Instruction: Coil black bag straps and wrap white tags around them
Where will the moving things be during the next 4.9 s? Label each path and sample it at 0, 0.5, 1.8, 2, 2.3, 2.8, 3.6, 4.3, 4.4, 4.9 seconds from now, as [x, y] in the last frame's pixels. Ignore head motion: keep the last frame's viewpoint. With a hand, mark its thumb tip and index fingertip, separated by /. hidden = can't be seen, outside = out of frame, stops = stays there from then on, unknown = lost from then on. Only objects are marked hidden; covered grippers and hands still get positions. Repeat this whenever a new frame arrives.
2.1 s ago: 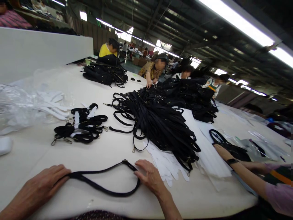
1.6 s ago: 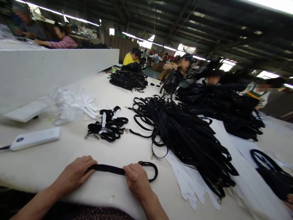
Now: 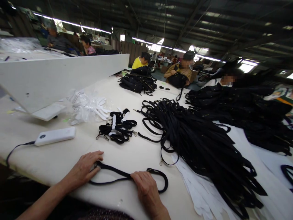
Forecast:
black bag strap: [127, 175] [127, 175] [129, 174] [129, 174] [127, 173] [128, 173] [131, 180] [113, 175] stops
left hand: [96, 166]/[101, 159] [98, 163]/[102, 158] [99, 161]/[102, 160] [98, 162]/[102, 161] [95, 165]/[100, 162] [124, 169]/[127, 168] [120, 165]/[125, 164] [113, 161]/[117, 163] [113, 162]/[117, 163] [113, 167]/[118, 165]
right hand: [138, 178]/[132, 176] [138, 179]/[131, 175] [141, 179]/[135, 178] [139, 177]/[135, 176] [140, 174]/[138, 177] [141, 175]/[138, 176] [135, 181]/[134, 180] [129, 172]/[130, 172] [130, 173]/[129, 173] [128, 171]/[128, 171]

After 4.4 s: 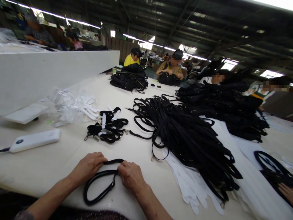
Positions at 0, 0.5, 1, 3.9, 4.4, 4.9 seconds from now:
black bag strap: [103, 176] [104, 175] [107, 171] hidden hidden hidden
left hand: [103, 162]/[108, 162] [103, 167]/[109, 164] [100, 174]/[110, 165] unknown
right hand: [122, 171]/[121, 171] [119, 169]/[119, 170] [122, 168]/[123, 170] [179, 182]/[177, 179] [177, 174]/[175, 173] [166, 178]/[159, 178]

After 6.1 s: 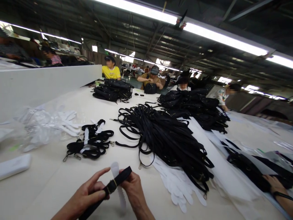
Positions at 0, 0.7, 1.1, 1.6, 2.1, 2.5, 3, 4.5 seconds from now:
black bag strap: [108, 189] [101, 181] [102, 187] [101, 182] stops
white serrated tag: [118, 183] [107, 185] [104, 202] [102, 186] stops
left hand: [104, 190]/[109, 169] [101, 182]/[104, 176] [97, 189]/[103, 183] [96, 186]/[101, 178] [96, 187]/[100, 176] [96, 187]/[99, 178] [96, 188]/[99, 179] [96, 188]/[99, 180]
right hand: [117, 178]/[118, 172] [108, 191]/[108, 186] [110, 201]/[100, 196] [105, 189]/[100, 185] [106, 189]/[100, 181] [103, 186]/[102, 185] [105, 187]/[103, 187] [103, 184]/[103, 186]

